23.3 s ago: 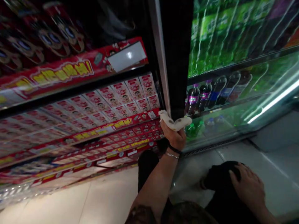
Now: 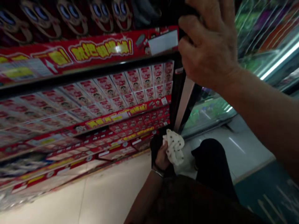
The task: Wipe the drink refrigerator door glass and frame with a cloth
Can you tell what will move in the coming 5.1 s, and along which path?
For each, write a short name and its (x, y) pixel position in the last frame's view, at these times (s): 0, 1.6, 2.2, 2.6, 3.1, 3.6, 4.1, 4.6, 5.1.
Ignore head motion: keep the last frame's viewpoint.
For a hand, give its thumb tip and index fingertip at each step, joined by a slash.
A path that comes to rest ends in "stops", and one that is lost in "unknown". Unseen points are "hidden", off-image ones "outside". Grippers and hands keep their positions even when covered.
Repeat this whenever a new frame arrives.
white polka-dot cloth: (174, 147) (190, 162) (193, 159) (190, 162) (193, 162) (197, 166) (196, 160) (208, 155) (197, 162)
glass refrigerator door: (229, 81) (243, 94) stops
left hand: (169, 143)/(173, 141) (182, 150)/(176, 146) (188, 154)/(187, 150) (188, 155)/(187, 154) (188, 154)/(188, 156) (192, 164)/(191, 160) (185, 155)/(188, 152) (194, 165)/(195, 154) (193, 154)/(185, 147)

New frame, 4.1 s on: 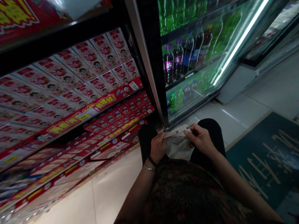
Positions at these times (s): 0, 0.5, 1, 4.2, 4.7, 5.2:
white polka-dot cloth: (178, 140) (180, 133) (177, 142) hidden hidden hidden
left hand: (167, 138)/(171, 134) (163, 147)/(170, 135) (171, 135)/(166, 130) unknown
right hand: (185, 132)/(189, 135) (193, 121)/(199, 123) (187, 135)/(186, 126) unknown

